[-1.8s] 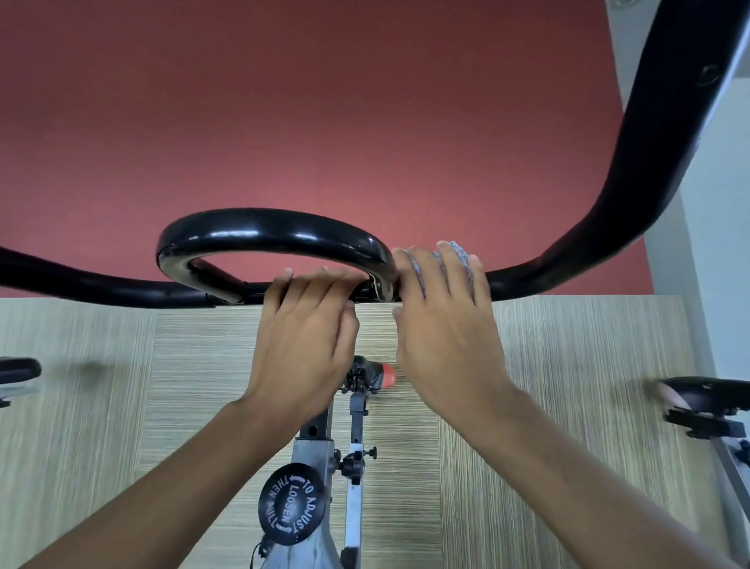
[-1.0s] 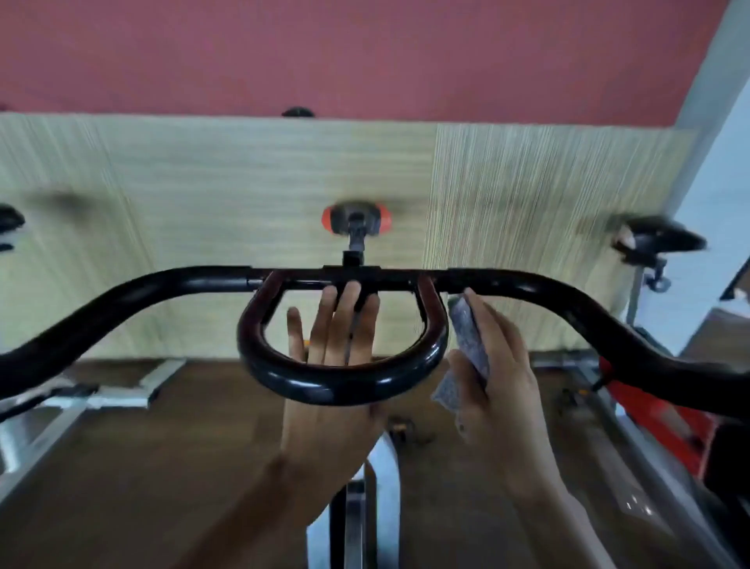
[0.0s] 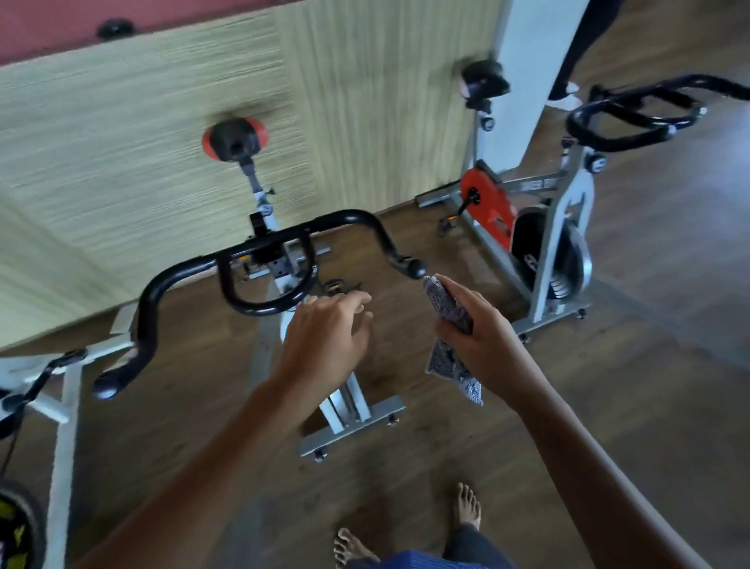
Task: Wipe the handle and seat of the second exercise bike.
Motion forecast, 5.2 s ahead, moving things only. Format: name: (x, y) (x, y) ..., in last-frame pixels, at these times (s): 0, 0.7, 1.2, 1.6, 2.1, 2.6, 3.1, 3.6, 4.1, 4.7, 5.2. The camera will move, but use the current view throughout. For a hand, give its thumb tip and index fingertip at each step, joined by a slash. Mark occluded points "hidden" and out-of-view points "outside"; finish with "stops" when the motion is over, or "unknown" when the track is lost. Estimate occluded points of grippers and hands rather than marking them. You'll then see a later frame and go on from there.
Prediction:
small grey cleaning cloth: (451, 334) (642, 226) (540, 121) (415, 88) (305, 111) (247, 145) (240, 141) (244, 143) (259, 127) stops
left hand: (374, 310)/(375, 296) (567, 197)/(564, 190) (489, 106)/(487, 102) (378, 72)/(375, 75) (276, 118)/(276, 119) (234, 156)/(227, 150) (234, 154)/(224, 154) (239, 151)/(223, 148) (261, 159)/(240, 144) (257, 124)/(242, 122) (248, 120)/(231, 121)
right hand: (445, 321)/(443, 275) (629, 216)/(633, 178) (527, 112)/(526, 88) (401, 80)/(391, 65) (299, 111)/(285, 100) (253, 153)/(241, 143) (247, 150)/(236, 140) (254, 156)/(241, 138) (264, 136)/(253, 124) (261, 124)/(247, 115) (251, 119)/(241, 119)

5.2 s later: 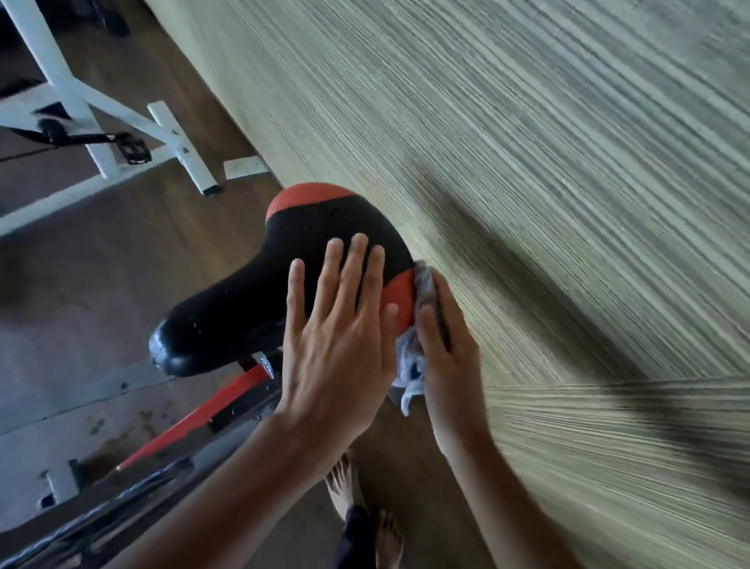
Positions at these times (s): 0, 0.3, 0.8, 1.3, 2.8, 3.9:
small grey cleaning cloth: (415, 328) (420, 304) (370, 207) (334, 183) (363, 297) (322, 238)
left hand: (382, 301)/(364, 246) (388, 277)/(361, 228) (379, 267)/(337, 211) (379, 265)/(340, 211) (262, 323)/(245, 264) (265, 328)/(247, 265)
right hand: (421, 290)/(417, 257) (417, 267)/(407, 241) (354, 186)/(331, 170) (306, 171)/(274, 174) (365, 326)/(347, 288) (337, 251)/(314, 231)

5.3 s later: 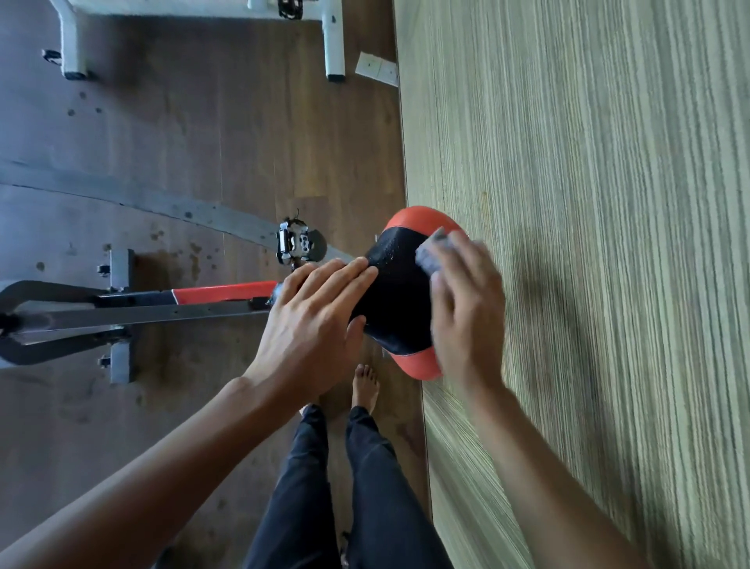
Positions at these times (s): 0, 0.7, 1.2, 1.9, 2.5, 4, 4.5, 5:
small grey cleaning cloth: (431, 251) (442, 312) (389, 279) (361, 287) (298, 288) (322, 283) (342, 273) (324, 282)
left hand: (350, 316)/(362, 266) (350, 319)/(364, 268) (348, 314)/(358, 257) (372, 330)/(372, 277) (318, 308)/(282, 268) (320, 304)/(346, 261) (331, 285)/(359, 256) (322, 291)/(352, 262)
right hand: (439, 273)/(432, 247) (434, 331)/(435, 297) (389, 302)/(395, 262) (449, 293)/(442, 266) (435, 295)/(439, 264) (391, 313)/(415, 286) (323, 320)/(366, 299) (329, 321)/(363, 300)

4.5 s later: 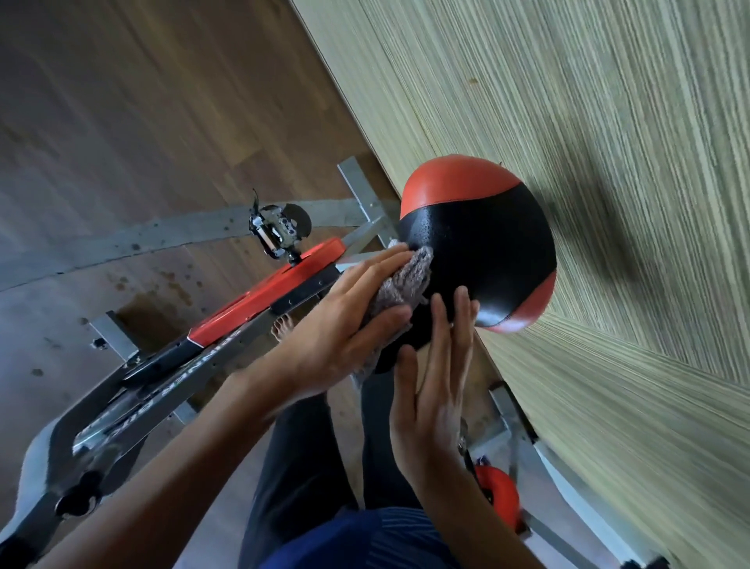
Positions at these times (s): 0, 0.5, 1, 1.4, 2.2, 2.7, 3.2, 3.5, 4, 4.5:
small grey cleaning cloth: (401, 287) (390, 310) (436, 246) (439, 247) (446, 212) (490, 151) (460, 157) (413, 225) (432, 274) (451, 230)
left hand: (402, 311)/(405, 256) (399, 325)/(402, 267) (442, 290)/(438, 229) (447, 284)/(436, 211) (459, 247)/(442, 168) (484, 132)/(496, 142) (469, 125)/(479, 147) (414, 181)/(413, 208) (443, 306)/(423, 258) (421, 356)/(399, 290)
right hand: (409, 346)/(438, 298) (415, 343)/(432, 300) (478, 277)/(483, 239) (493, 259)/(489, 220) (494, 250)/(492, 215) (487, 244)/(489, 205) (485, 241)/(487, 201) (485, 242)/(485, 198) (491, 243)/(483, 204) (437, 261)/(449, 215)

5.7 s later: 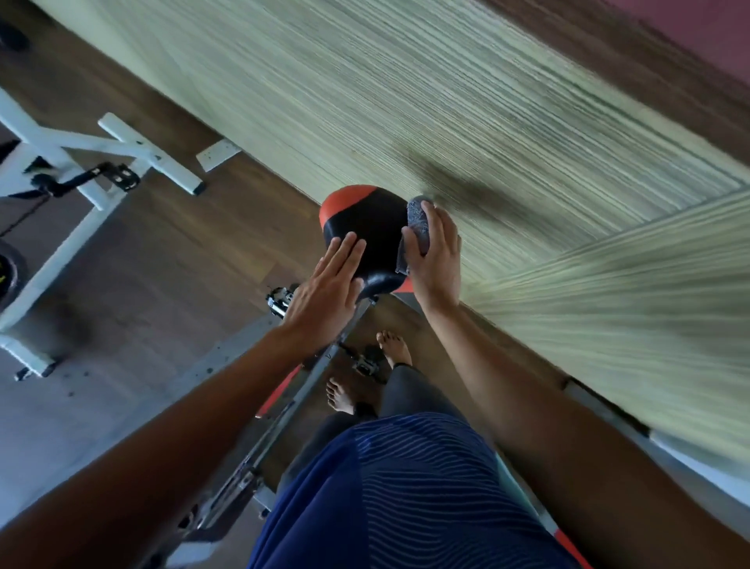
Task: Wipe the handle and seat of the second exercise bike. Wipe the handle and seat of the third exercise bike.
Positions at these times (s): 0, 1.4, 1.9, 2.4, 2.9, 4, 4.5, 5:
small grey cleaning cloth: (416, 228) (348, 223) (350, 215) (364, 218) (465, 276) outside outside outside
left hand: (357, 276)/(356, 237) (340, 301)/(331, 269) (339, 300)/(329, 262) (302, 261)/(304, 231) (398, 263)/(412, 237) outside outside outside
right hand: (408, 228)/(425, 205) (352, 243)/(350, 216) (341, 239)/(342, 218) (365, 214)/(358, 189) (473, 270)/(481, 236) outside outside outside

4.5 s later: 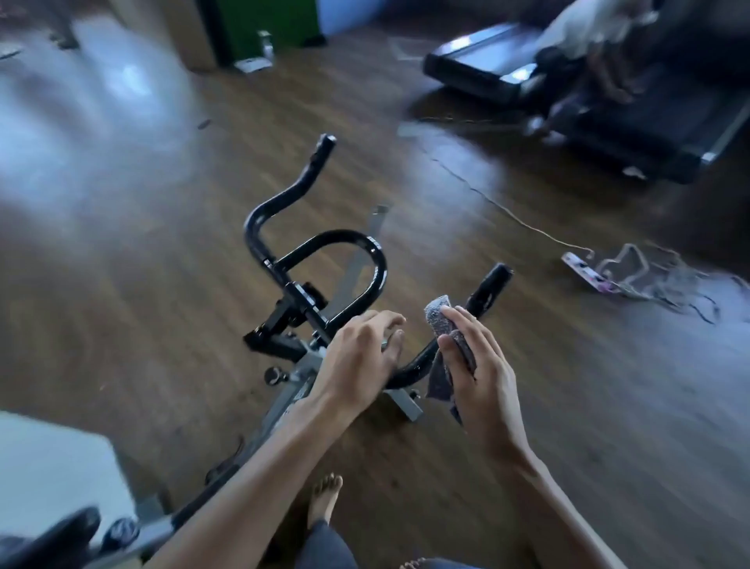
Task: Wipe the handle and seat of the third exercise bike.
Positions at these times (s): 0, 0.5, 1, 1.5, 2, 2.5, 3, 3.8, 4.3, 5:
small grey cleaning cloth: (443, 346) (499, 323) (503, 293) (498, 278) (496, 290) (474, 312) (470, 323) (443, 349) (424, 396) (403, 371)
left hand: (402, 329)/(405, 316) (480, 281)/(489, 266) (477, 282)/(481, 278) (469, 290)/(486, 293) (470, 373)/(463, 343) (404, 377)/(415, 359) (408, 375)/(418, 361) (394, 387)/(389, 372) (412, 418)/(408, 402) (421, 375)/(418, 367)
right hand: (448, 337)/(447, 309) (502, 326)/(519, 306) (505, 309)/(507, 284) (492, 291)/(492, 269) (497, 297)/(502, 278) (480, 314)/(482, 302) (464, 329)/(467, 321) (446, 352)/(452, 340) (431, 409)/(423, 379) (452, 373)/(453, 360)

